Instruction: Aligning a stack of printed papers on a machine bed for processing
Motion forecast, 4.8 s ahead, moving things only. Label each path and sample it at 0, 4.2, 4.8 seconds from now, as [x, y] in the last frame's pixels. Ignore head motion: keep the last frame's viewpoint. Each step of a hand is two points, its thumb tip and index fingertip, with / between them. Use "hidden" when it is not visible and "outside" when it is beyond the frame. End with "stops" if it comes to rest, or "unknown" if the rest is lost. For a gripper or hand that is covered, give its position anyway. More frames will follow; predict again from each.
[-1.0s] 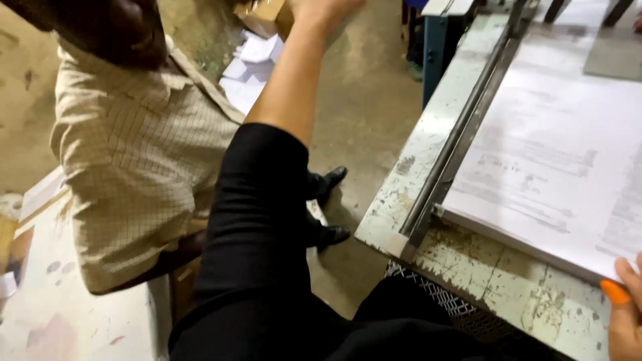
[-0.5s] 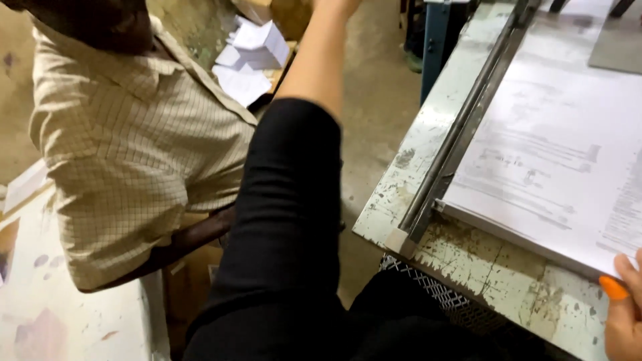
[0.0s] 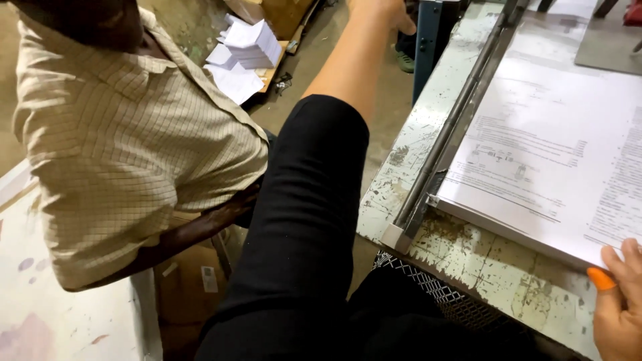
left hand: [411, 35]/outside outside outside

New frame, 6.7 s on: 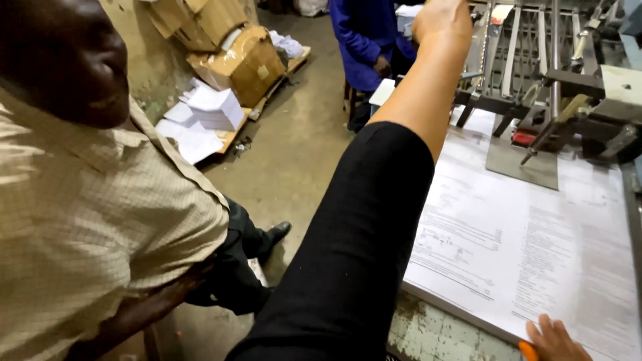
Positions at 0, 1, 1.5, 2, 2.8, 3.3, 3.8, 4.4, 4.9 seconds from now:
right hand: [520, 348]/[529, 323] [528, 349]/[537, 325] [530, 354]/[533, 319] outside/[532, 324] [536, 351]/[538, 329] stops

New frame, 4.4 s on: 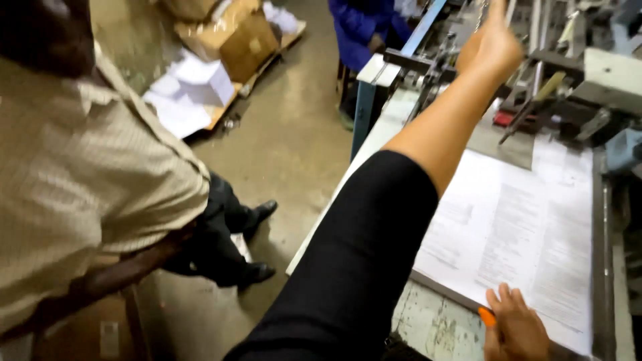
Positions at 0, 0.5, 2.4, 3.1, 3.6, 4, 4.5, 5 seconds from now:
left hand: [496, 57]/[491, 6] [487, 56]/[495, 57] unknown

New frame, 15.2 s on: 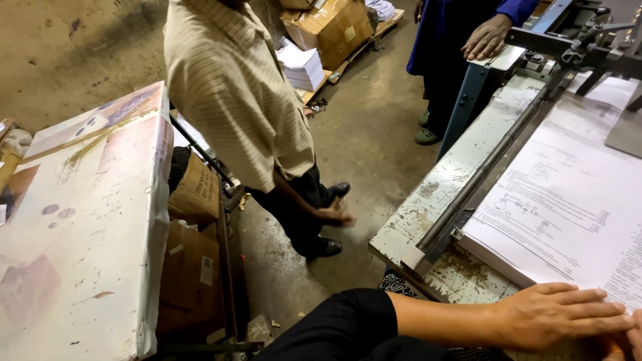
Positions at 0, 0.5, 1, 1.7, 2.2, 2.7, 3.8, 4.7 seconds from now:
printed white paper sheet: [582, 196] [582, 196] [582, 196] [582, 196] outside stops
left hand: [575, 326]/[622, 322] [574, 326]/[624, 325] [569, 328]/[625, 321] [578, 324]/outside [596, 346]/outside [588, 349]/outside [586, 346]/outside [586, 343]/outside

